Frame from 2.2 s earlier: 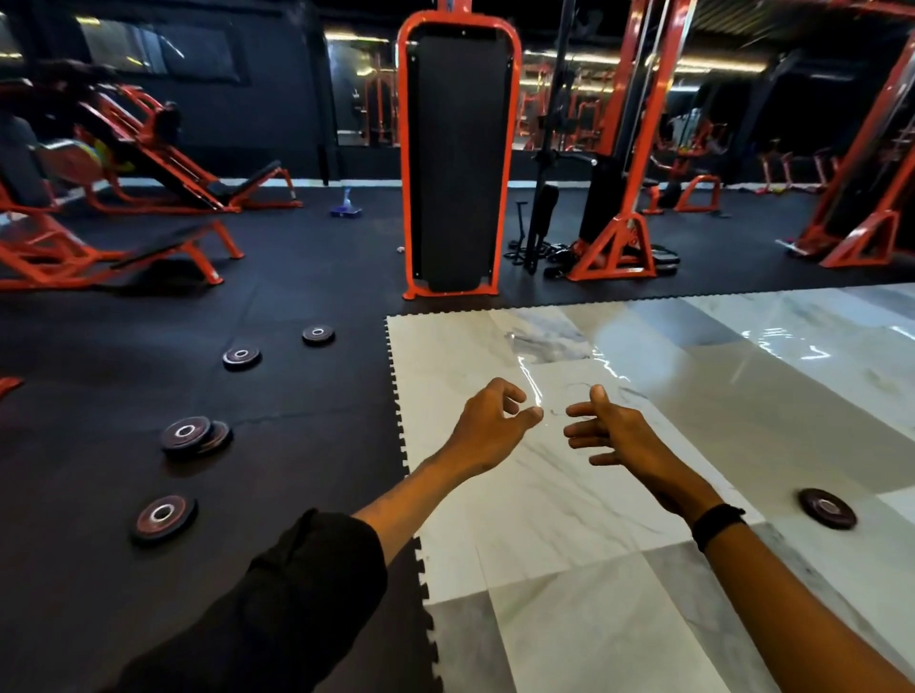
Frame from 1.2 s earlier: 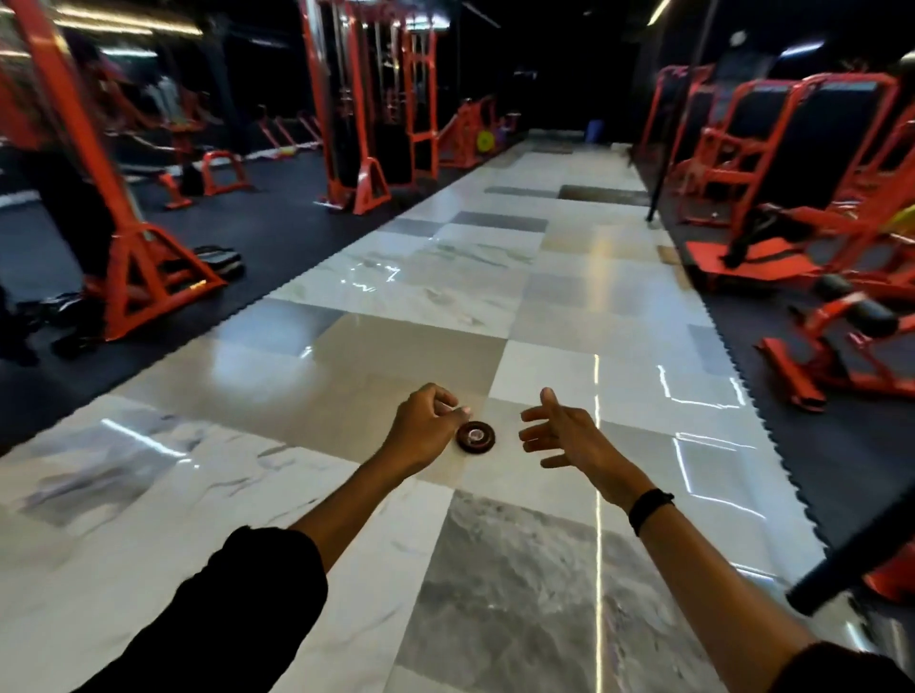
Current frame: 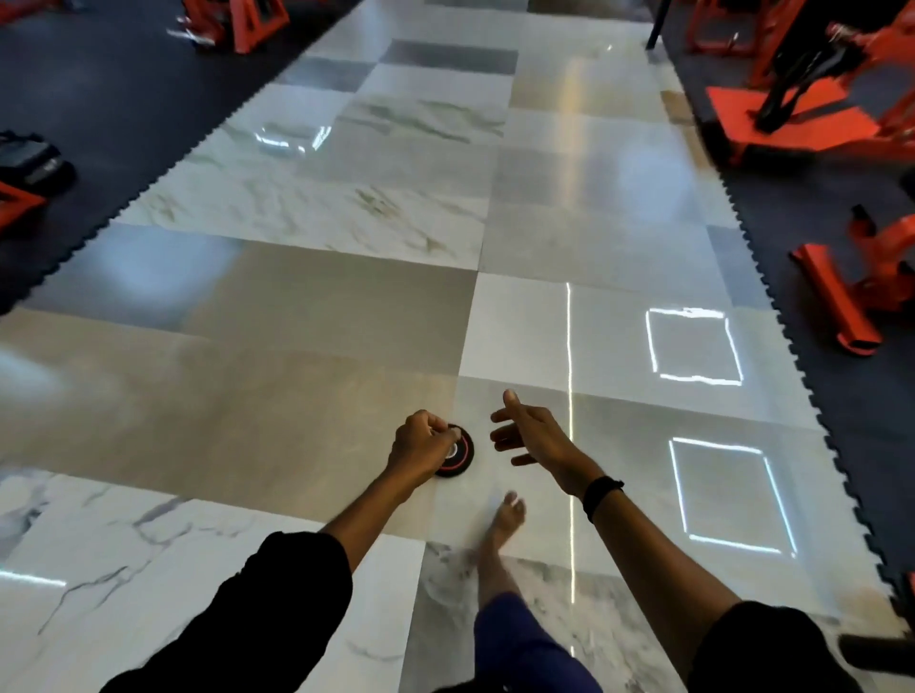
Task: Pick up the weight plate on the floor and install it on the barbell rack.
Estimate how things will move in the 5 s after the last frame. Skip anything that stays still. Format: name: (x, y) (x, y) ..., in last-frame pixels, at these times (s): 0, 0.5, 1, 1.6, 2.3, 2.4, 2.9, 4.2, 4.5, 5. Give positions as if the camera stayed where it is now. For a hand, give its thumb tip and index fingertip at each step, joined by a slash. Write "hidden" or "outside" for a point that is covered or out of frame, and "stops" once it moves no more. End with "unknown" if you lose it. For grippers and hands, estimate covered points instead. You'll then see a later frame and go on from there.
small black weight plate with red ring: (452, 450) (452, 450) (452, 450) (449, 445) (469, 381) (479, 355) (572, 232) hidden hidden hidden
left hand: (457, 429)/(446, 430) (451, 368)/(443, 369) (437, 438)/(422, 432) (445, 432)/(427, 440) (466, 363)/(452, 377) (472, 340)/(456, 352) (570, 210)/(548, 223) unknown
right hand: (507, 390)/(490, 420) (485, 354)/(485, 375) (459, 434)/(472, 443) (463, 430)/(470, 447) (487, 373)/(487, 392) (496, 350)/(496, 364) (610, 221)/(610, 239) unknown

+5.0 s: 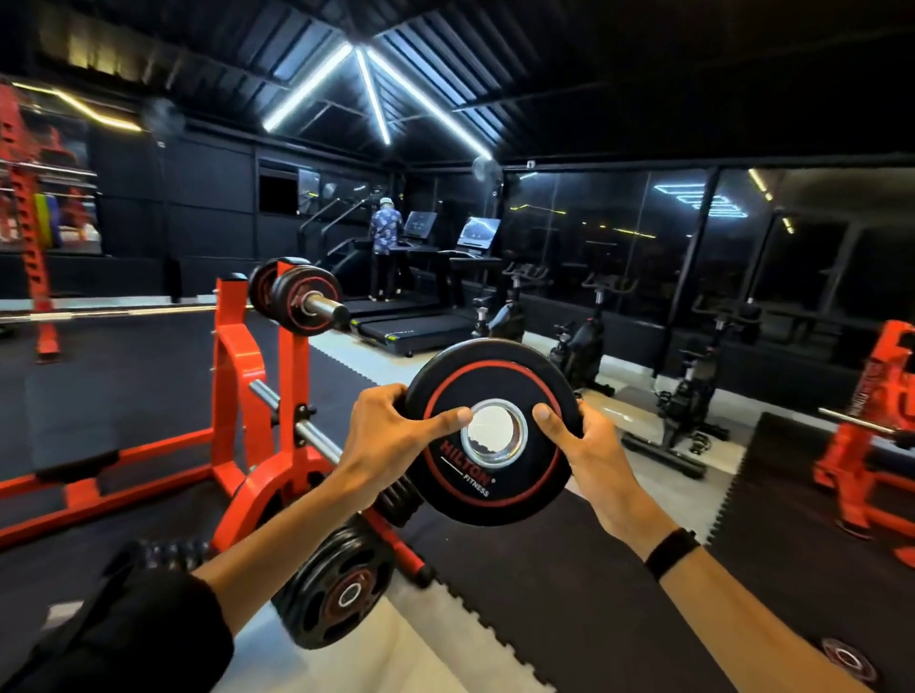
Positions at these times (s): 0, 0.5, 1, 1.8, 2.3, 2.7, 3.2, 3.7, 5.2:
small black weight plate with red ring: (493, 432) (552, 345) (546, 308) (467, 278) (408, 267) (346, 255) (297, 260) (264, 265) (294, 263)
left hand: (469, 410)/(437, 416) (543, 326)/(523, 328) (543, 297)/(528, 300) (468, 270)/(456, 274) (412, 260)/(405, 264) (361, 248)/(348, 253) (310, 253)/(308, 258) (271, 261)/(281, 269) (322, 265)/(327, 275)
right hand: (535, 406)/(534, 402) (577, 328)/(577, 330) (563, 296)/(562, 296) (478, 269)/(477, 270) (417, 257)/(413, 260) (352, 245)/(345, 247) (293, 250)/(280, 252) (247, 258)/(236, 261) (310, 265)/(300, 260)

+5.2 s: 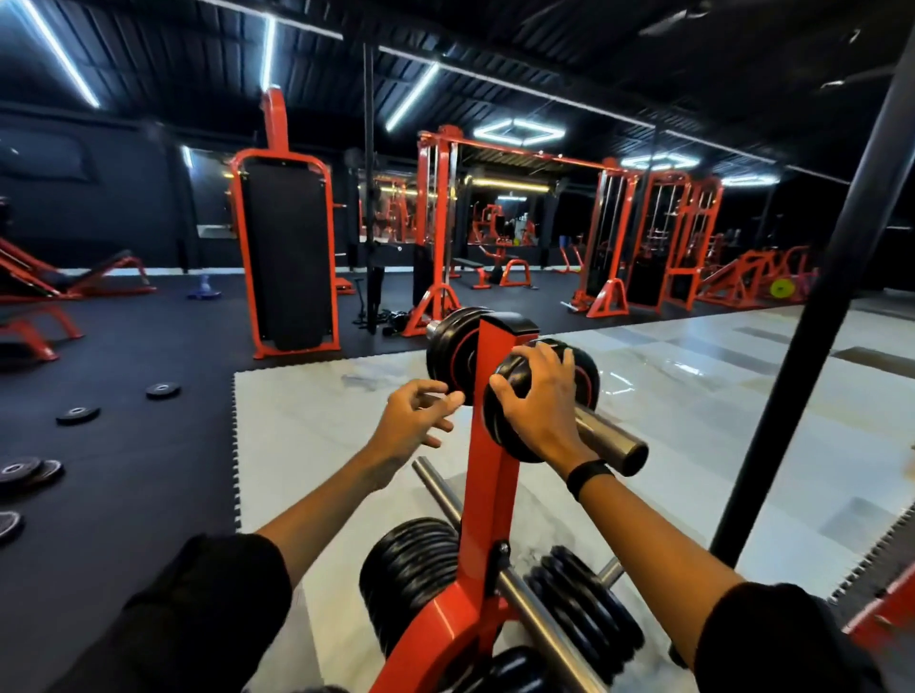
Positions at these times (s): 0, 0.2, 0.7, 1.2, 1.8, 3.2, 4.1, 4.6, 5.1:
left hand: (464, 398)/(448, 393) (321, 426)/(318, 426) outside outside outside (126, 297)/(124, 298) (152, 287)/(149, 287) (138, 304)/(135, 303) (144, 342)/(139, 347)
right hand: (493, 380)/(510, 356) (387, 413)/(403, 397) (8, 466)/(49, 451) outside (24, 357)/(36, 359) (146, 289)/(152, 295) (171, 281)/(174, 288) (154, 294)/(157, 299) (160, 332)/(164, 338)

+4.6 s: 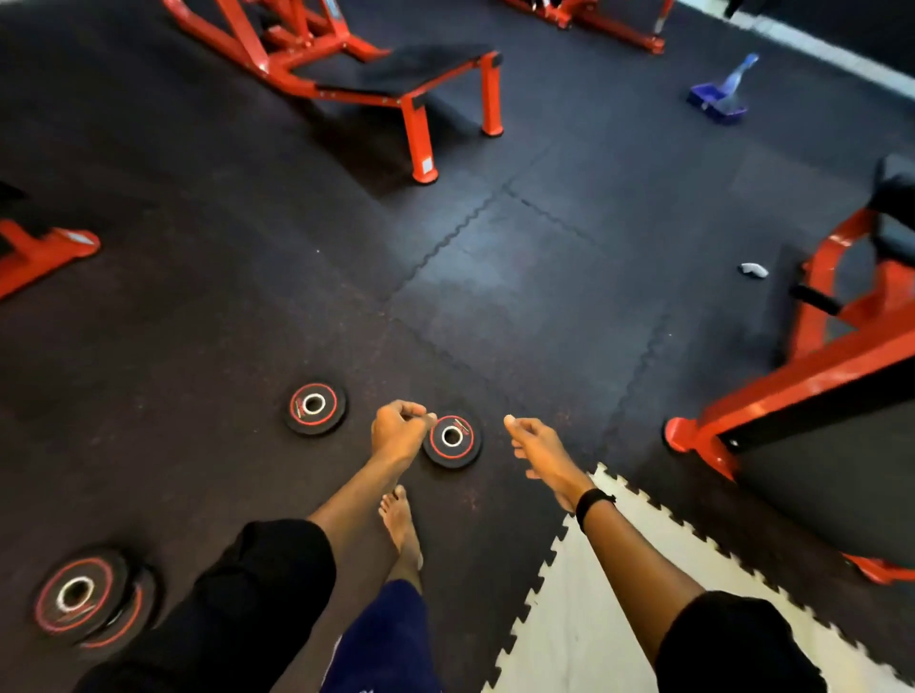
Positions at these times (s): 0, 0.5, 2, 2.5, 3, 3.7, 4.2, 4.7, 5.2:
black weight plate with red ring: (452, 439) (452, 439) (451, 434) (451, 439) (474, 404) (363, 155) hidden hidden hidden
left hand: (435, 416)/(426, 416) (445, 402)/(433, 399) (448, 437)/(421, 425) unknown
right hand: (507, 416)/(508, 428) (497, 390)/(497, 403) (451, 434)/(481, 429) (458, 442)/(479, 431) (477, 406)/(502, 394) (374, 79)/(387, 131) unknown

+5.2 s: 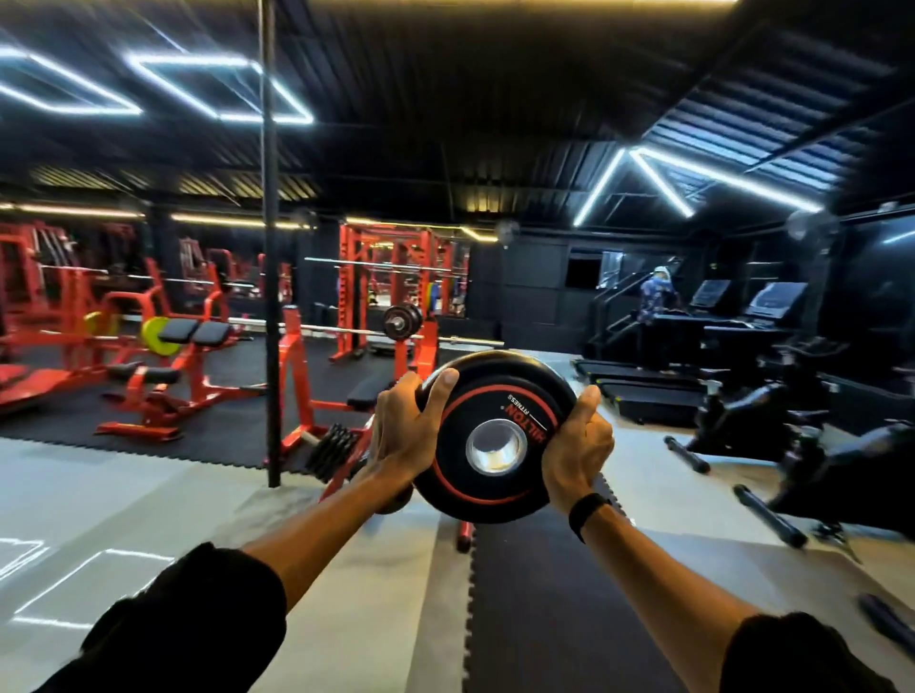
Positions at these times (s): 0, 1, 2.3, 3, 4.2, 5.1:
black weight plate with red ring: (496, 439) (369, 374) (379, 385) (386, 382) (392, 374) hidden
left hand: (449, 371)/(429, 406) (347, 358)/(349, 371) (368, 393)/(368, 398) (374, 387)/(377, 395) (425, 393)/(420, 396) (491, 503)/(487, 510)
right hand: (596, 388)/(559, 427) (407, 376)/(401, 383) (406, 402)/(401, 401) (410, 397)/(406, 400) (439, 394)/(437, 409) (457, 511)/(456, 539)

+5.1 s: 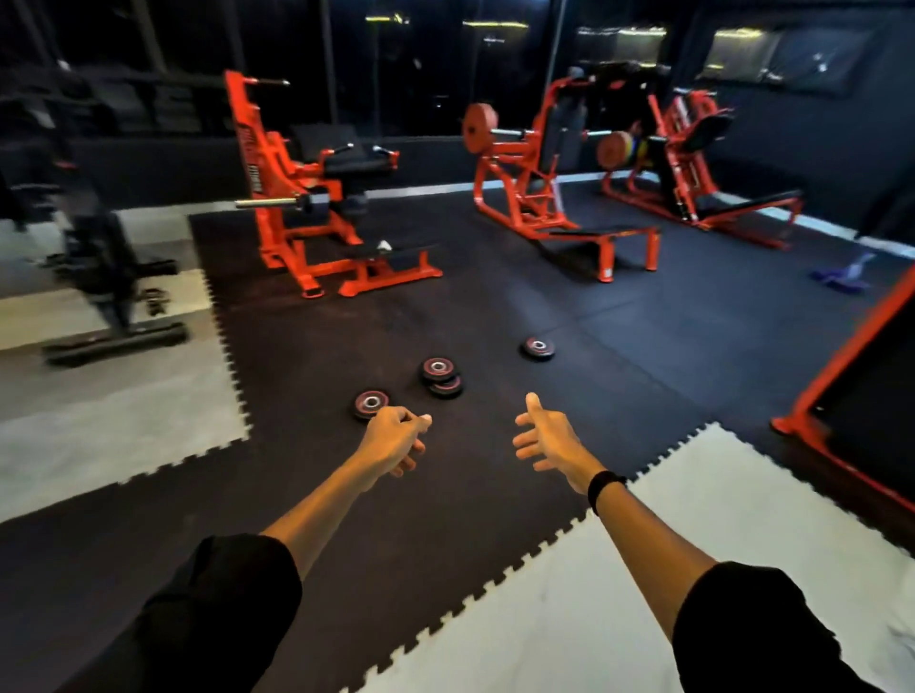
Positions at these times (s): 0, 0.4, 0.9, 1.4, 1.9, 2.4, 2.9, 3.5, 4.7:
left hand: (426, 417)/(423, 434) (442, 333)/(440, 345) (492, 292)/(490, 300) (526, 233)/(524, 239) (546, 205)/(543, 207) (556, 207)/(554, 209) (549, 219)/(548, 219) (538, 260)/(537, 258) unknown
right hand: (527, 394)/(514, 426) (505, 318)/(501, 346) (533, 288)/(527, 305) (567, 233)/(561, 245) (576, 202)/(572, 212) (581, 206)/(576, 215) (578, 213)/(576, 221) (559, 254)/(561, 254) (547, 338)/(549, 346)

